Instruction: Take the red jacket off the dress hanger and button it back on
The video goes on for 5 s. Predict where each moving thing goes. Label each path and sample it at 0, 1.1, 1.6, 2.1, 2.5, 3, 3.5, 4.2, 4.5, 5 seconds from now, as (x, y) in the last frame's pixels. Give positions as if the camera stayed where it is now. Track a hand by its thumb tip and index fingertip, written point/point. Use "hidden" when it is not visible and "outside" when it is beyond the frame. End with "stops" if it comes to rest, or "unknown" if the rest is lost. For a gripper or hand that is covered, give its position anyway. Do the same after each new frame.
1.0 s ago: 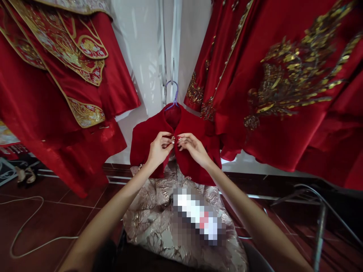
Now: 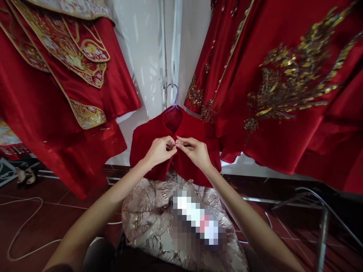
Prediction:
left hand: (176, 149)/(177, 148) (171, 161)/(174, 153) (153, 157)/(152, 154) (154, 160)/(152, 154) (155, 158)/(155, 153) (154, 156)/(155, 151) (156, 155)/(156, 153) (155, 166)/(152, 160) (155, 176)/(153, 172) (162, 177)/(167, 174)
right hand: (179, 147)/(178, 138) (191, 155)/(189, 152) (167, 175)/(161, 166) (162, 165)/(161, 151) (158, 160)/(161, 147) (159, 158)/(160, 144) (159, 154)/(160, 142) (170, 158)/(166, 156) (180, 172)/(179, 168) (181, 175)/(181, 168)

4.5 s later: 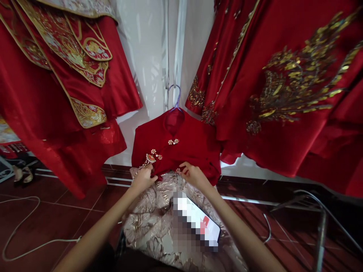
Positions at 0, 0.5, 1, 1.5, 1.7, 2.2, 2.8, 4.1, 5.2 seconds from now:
red jacket with flower clasps: (176, 147) (176, 148) (176, 147) (176, 148) (177, 147) (177, 146) (173, 145) (176, 147) (169, 145)
left hand: (156, 176)/(154, 172) (163, 178)/(168, 174) (165, 177)/(167, 174) (167, 178)/(168, 176) (166, 178)/(168, 177) (166, 174)/(168, 174) (161, 170)/(163, 169) (164, 179)/(167, 176) (157, 178)/(159, 177)
right hand: (181, 173)/(180, 169) (182, 175)/(182, 169) (173, 177)/(176, 172) (171, 174)/(171, 172) (171, 174)/(171, 172) (172, 172)/(170, 171) (167, 168)/(166, 167) (175, 179)/(171, 178) (166, 181)/(162, 173)

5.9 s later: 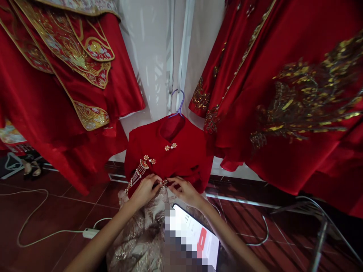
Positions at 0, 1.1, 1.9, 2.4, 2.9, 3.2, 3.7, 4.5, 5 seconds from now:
red jacket with flower clasps: (171, 153) (168, 156) (170, 156) (172, 156) (174, 157) (173, 157) (174, 136) (169, 140) (166, 143)
champagne brocade dress: (159, 227) (159, 227) (159, 227) (159, 227) (159, 227) (159, 227) (159, 227) (159, 227) (164, 199)
left hand: (161, 185)/(164, 184) (161, 185)/(162, 186) (156, 164)/(157, 164) (162, 160)/(164, 159) (176, 150)/(176, 149) (170, 150)/(176, 151) (144, 141)/(145, 125) unknown
right hand: (170, 188)/(166, 181) (169, 190)/(167, 184) (175, 190)/(176, 183) (174, 191)/(177, 186) (179, 194)/(183, 191) (180, 163)/(178, 159) (180, 137)/(195, 134) unknown

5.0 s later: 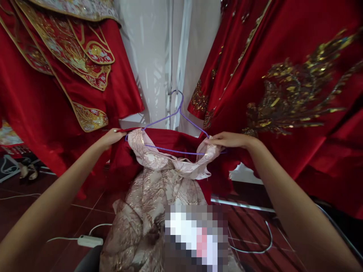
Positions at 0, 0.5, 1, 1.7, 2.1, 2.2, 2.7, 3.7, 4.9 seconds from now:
red jacket with flower clasps: (164, 142) (133, 179) (133, 179) (133, 179) (133, 179) (133, 179) (133, 179) (133, 179) (128, 167)
left hand: (132, 135)/(132, 135) (143, 145)/(144, 137) (137, 135)/(138, 139) (159, 157)/(158, 159) (171, 151)/(173, 150) (172, 153)/(174, 152) (171, 157)/(172, 155) (136, 144)/(136, 146) (130, 145)/(127, 145)
right hand: (208, 141)/(210, 144) (214, 135)/(212, 134) (221, 138)/(220, 140) (211, 161)/(210, 163) (225, 144)/(222, 144) (227, 145)/(224, 146) (230, 146)/(226, 147) (211, 128)/(210, 131) (209, 131)/(208, 135)

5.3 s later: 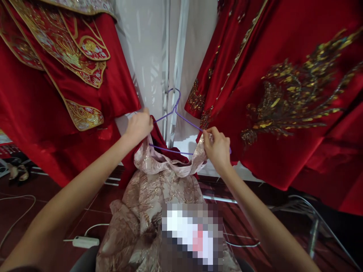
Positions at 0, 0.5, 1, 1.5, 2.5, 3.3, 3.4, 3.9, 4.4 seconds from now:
red jacket with flower clasps: (139, 151) (145, 149) (147, 141) (165, 135) (166, 137) (168, 145) stops
champagne brocade dress: (161, 200) (162, 213) stops
left hand: (153, 122)/(149, 119) (154, 129)/(149, 130) (148, 131)/(142, 134) (148, 131)/(146, 131) (148, 137)/(145, 140) (167, 150)/(166, 146) (167, 150)/(165, 149) (168, 155)/(170, 152) (170, 154)/(170, 154)
right hand: (205, 132)/(205, 136) (195, 131)/(203, 134) (173, 143)/(178, 141) (217, 133)/(213, 126) (185, 145)/(187, 138) (176, 150)/(174, 145) (174, 151)/(173, 146) (173, 149)/(172, 145) (174, 152)/(172, 143)

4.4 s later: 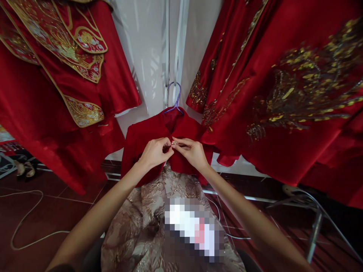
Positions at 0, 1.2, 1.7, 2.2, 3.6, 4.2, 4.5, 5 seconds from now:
left hand: (171, 149)/(171, 149) (164, 165)/(169, 155) (169, 154)/(173, 154) (207, 194)/(203, 167) (153, 161)/(154, 156) (152, 158)/(150, 154) (150, 159)/(150, 155) (150, 172)/(152, 165)
right hand: (175, 147)/(173, 138) (185, 162)/(185, 159) (202, 157)/(197, 158) (207, 160)/(198, 150) (178, 168)/(177, 156) (156, 156)/(153, 147) (156, 155)/(153, 146) (179, 176)/(173, 176)

